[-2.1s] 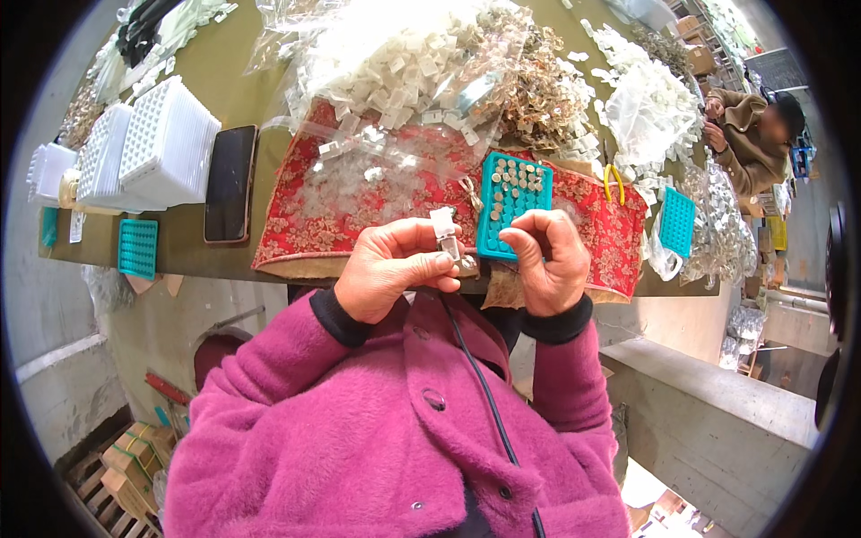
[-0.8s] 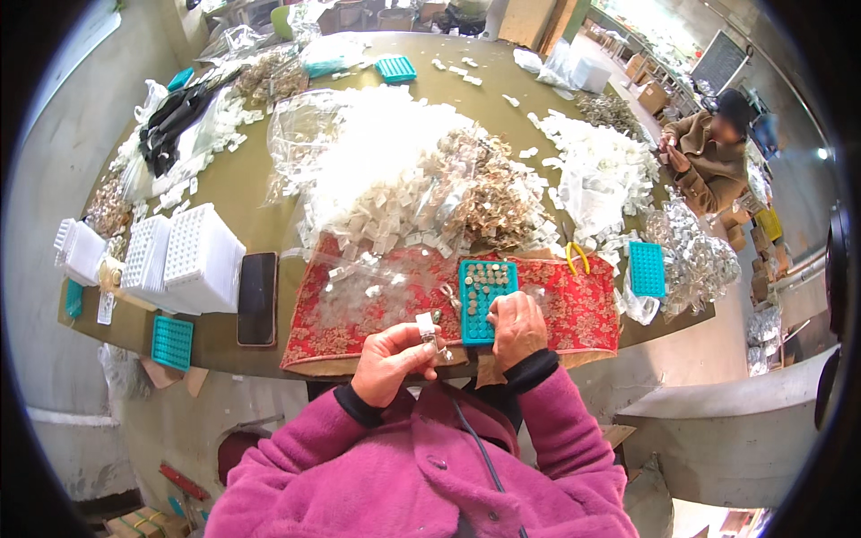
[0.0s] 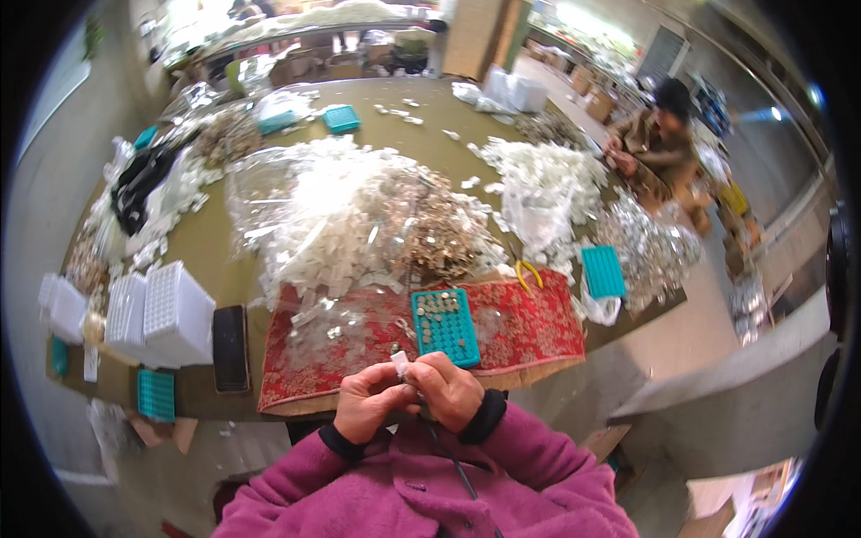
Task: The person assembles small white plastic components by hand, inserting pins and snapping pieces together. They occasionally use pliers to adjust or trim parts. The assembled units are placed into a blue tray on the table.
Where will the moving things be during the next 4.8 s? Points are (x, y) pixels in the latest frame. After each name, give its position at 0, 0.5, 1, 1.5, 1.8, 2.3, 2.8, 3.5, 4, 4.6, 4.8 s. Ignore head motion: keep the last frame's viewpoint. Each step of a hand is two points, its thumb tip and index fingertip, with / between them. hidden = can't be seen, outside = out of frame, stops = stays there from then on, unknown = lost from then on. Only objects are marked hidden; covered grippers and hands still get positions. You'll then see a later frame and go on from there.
white battery case with LED string: (402, 366) (392, 369) (401, 394) (411, 404) (373, 398) (362, 409) (395, 412) (396, 418) (396, 421) (417, 417) (424, 420)
left hand: (407, 387)/(412, 369) (397, 392)/(401, 375) (400, 408)/(409, 391) (404, 418)/(407, 405) (374, 408)/(383, 398) (364, 426)/(374, 410) (389, 429)/(401, 415) (394, 437)/(401, 423) (406, 439)/(407, 421) (417, 430)/(420, 407) (423, 434)/(425, 413)
right hand: (415, 388)/(408, 369) (402, 399)/(395, 375) (429, 415)/(421, 404) (420, 421)/(413, 411) (429, 410)/(424, 400) (446, 419)/(446, 414) (413, 438)/(410, 430) (403, 433)/(409, 416) (410, 428)/(399, 422) (427, 422)/(417, 430) (437, 413)/(425, 428)

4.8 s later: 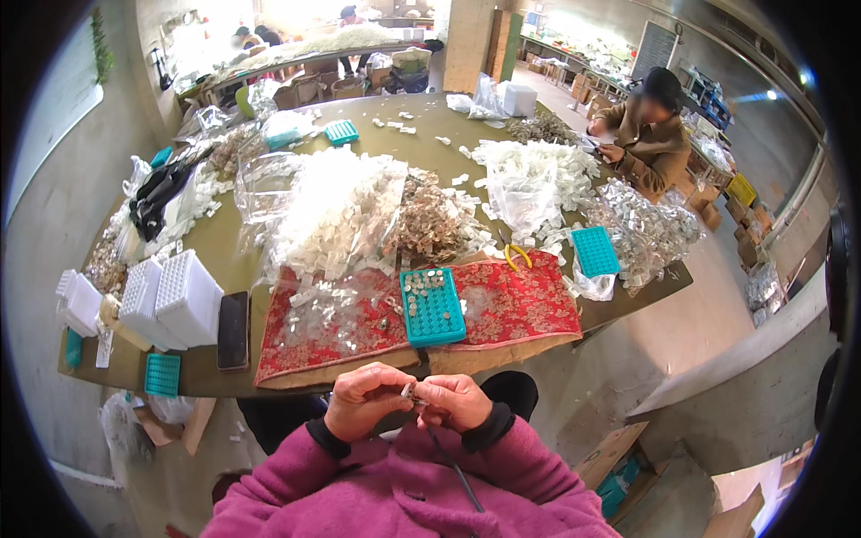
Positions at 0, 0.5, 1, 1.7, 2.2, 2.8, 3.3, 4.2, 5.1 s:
white battery case with LED string: (409, 391) (418, 397) (404, 380) (327, 341) (335, 349) (335, 354) (335, 352) (336, 353) (349, 362)
left hand: (408, 405)/(409, 382) (417, 406)/(415, 386) (408, 387)/(405, 368) (330, 347)/(322, 344) (336, 357)/(325, 350) (337, 361)/(325, 352) (337, 359)/(324, 351) (336, 363)/(327, 351) (342, 367)/(341, 350)
right hand: (422, 384)/(412, 402) (424, 393)/(422, 405) (408, 379)/(402, 383) (497, 315)/(500, 317) (492, 319)/(497, 321) (487, 322)/(493, 323) (484, 323)/(491, 319) (476, 329)/(513, 300) (362, 380)/(365, 353)

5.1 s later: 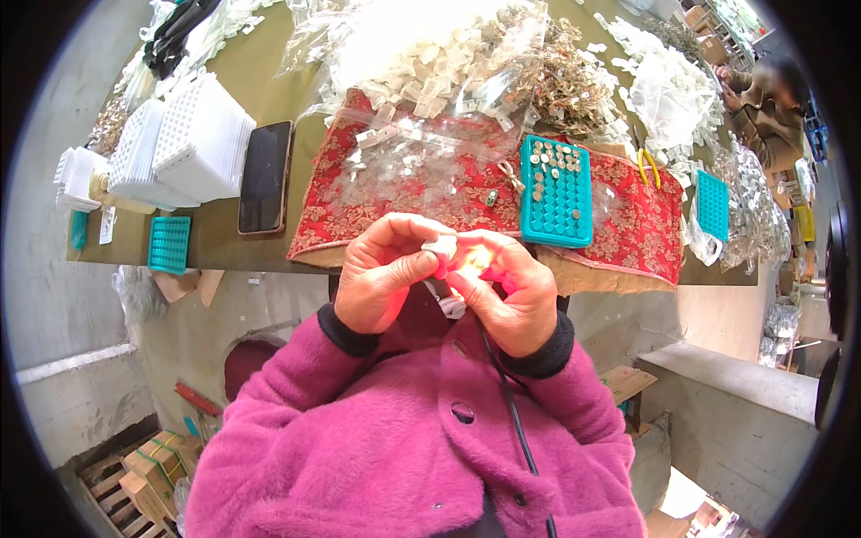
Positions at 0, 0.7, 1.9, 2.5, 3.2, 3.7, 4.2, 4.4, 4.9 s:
white battery case with LED string: (440, 250) (456, 258) (406, 236) (429, 242) (458, 278) hidden hidden hidden hidden
left hand: (430, 259)/(433, 231) (448, 274)/(443, 241) (392, 239)/(393, 218) (415, 244)/(420, 219) (453, 276)/(461, 261) (345, 19)/outside (419, 203)/(412, 179) (432, 226)/(428, 208) (433, 225)/(430, 211)
right hand: (452, 278)/(465, 240) (467, 278)/(468, 271) (470, 214)/(471, 208) (452, 240)/(445, 229) (479, 276)/(481, 272) (606, 217)/(601, 214) (609, 182)/(608, 175) (591, 141)/(585, 125) (635, 130)/(635, 124)

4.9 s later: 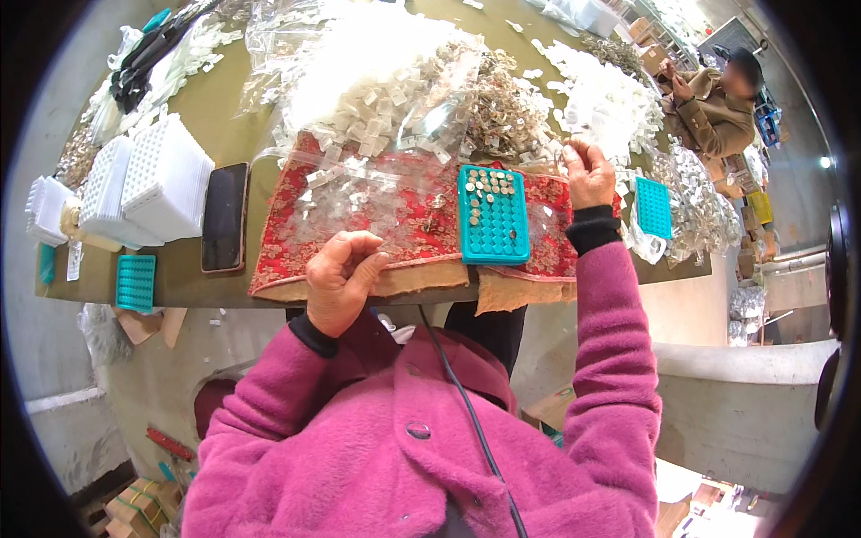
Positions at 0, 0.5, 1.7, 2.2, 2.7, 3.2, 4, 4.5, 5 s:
coiled LED wire with small circuit board: (435, 211) hidden (412, 299) (410, 308) (415, 307) (417, 293) (416, 304) (416, 299) (423, 313)
coiled copper LED wire: (561, 159) (548, 234) (536, 250) stops
white hinged plastic battery case: hidden hidden hidden hidden hidden (379, 282) (396, 299) stops
left hand: (381, 256)/(377, 243) (437, 231)/(422, 221) (395, 296)/(395, 287) (392, 300)/(391, 289) (315, 182)/(322, 165) (387, 299)/(391, 271) (404, 313)/(403, 282) (406, 311)/(404, 279) (410, 309)/(406, 283)
right hand: (569, 148)/(569, 142) (546, 244)/(558, 228) (420, 296)/(420, 291) (403, 304)/(398, 285) (416, 302)/(416, 290) (424, 296)/(426, 286) (418, 312)/(415, 298) (425, 309)/(427, 296) (428, 304)/(436, 294)

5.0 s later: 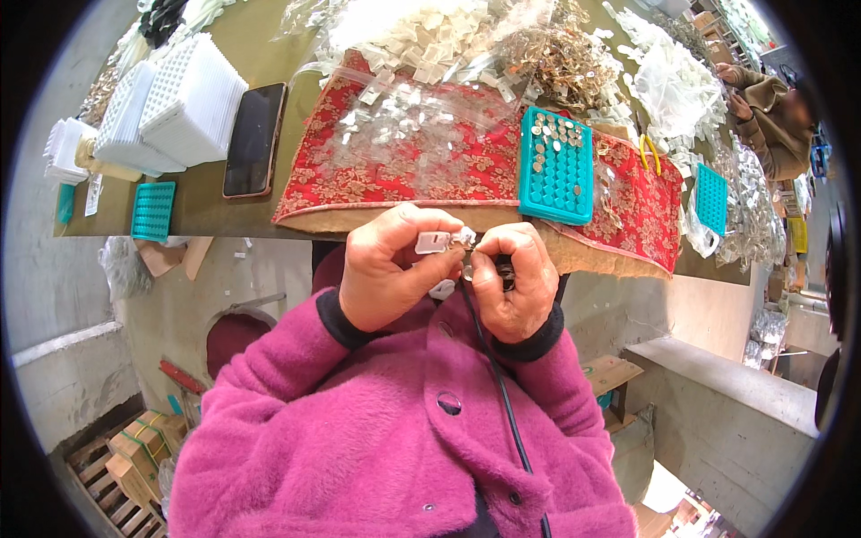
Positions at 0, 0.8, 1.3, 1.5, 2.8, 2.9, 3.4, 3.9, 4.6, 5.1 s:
coiled LED wire with small circuit board: (470, 262) (490, 287) (490, 274) (488, 274) (490, 222) (487, 224) (477, 233) (496, 229) (482, 229) (476, 210)
white hinged plastic battery case: (444, 242) (459, 237) (461, 235) (461, 232) (444, 207) (442, 206) (443, 216) (463, 210) (476, 211) (480, 229)
left hand: (456, 255)/(456, 224) (456, 248)/(472, 227) (462, 250)/(468, 216) (458, 246)/(470, 217) (446, 217)/(460, 197) (448, 221)/(461, 197) (441, 233)/(452, 220) (467, 226)/(478, 212) (483, 243)/(487, 215) (471, 249)/(482, 227)
right hand: (475, 253)/(487, 242) (491, 257)/(490, 261) (500, 244)/(500, 249) (496, 243)/(498, 249) (575, 193)/(582, 186) (572, 191)/(580, 190) (539, 166)/(542, 151) (555, 172)/(561, 169) (498, 220)/(500, 216) (485, 240)/(489, 257)

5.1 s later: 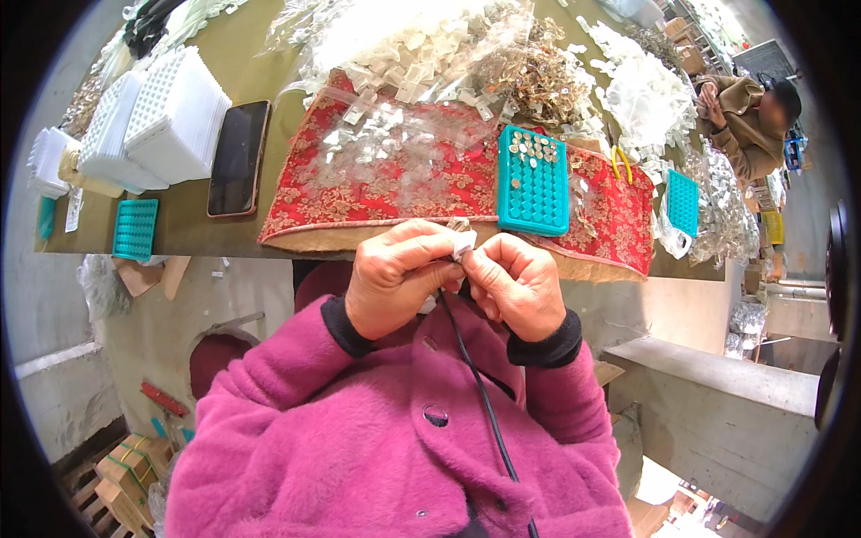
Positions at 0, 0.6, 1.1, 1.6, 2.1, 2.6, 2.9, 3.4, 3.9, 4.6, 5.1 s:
coiled LED wire with small circuit board: (459, 226) (441, 223) (427, 261) (452, 274) (450, 298) (447, 322) (432, 307) (448, 313) (463, 320) (428, 291) (427, 277)
white hinged plastic battery case: (463, 245) (415, 202) (419, 205) (447, 231) (448, 274) (429, 277) (426, 286) (425, 293) (455, 295) (419, 249) (421, 237)
left hand: (455, 264)/(464, 242) (416, 223)/(427, 207) (414, 223)/(431, 203) (440, 260)/(454, 236) (448, 301)/(456, 277) (427, 296)/(439, 258) (412, 295)/(430, 270) (421, 310)/(430, 280) (442, 297)/(455, 277) (400, 250)/(414, 234) (403, 240)/(420, 219)
right hand: (468, 255)/(472, 271) (490, 147)/(495, 146) (471, 205)/(467, 193) (466, 270)/(462, 251) (462, 287)/(470, 258) (441, 292)/(428, 301) (437, 283)/(428, 303) (432, 297)/(428, 309) (493, 300)/(490, 292) (626, 244)/(630, 244) (572, 216)/(575, 208)

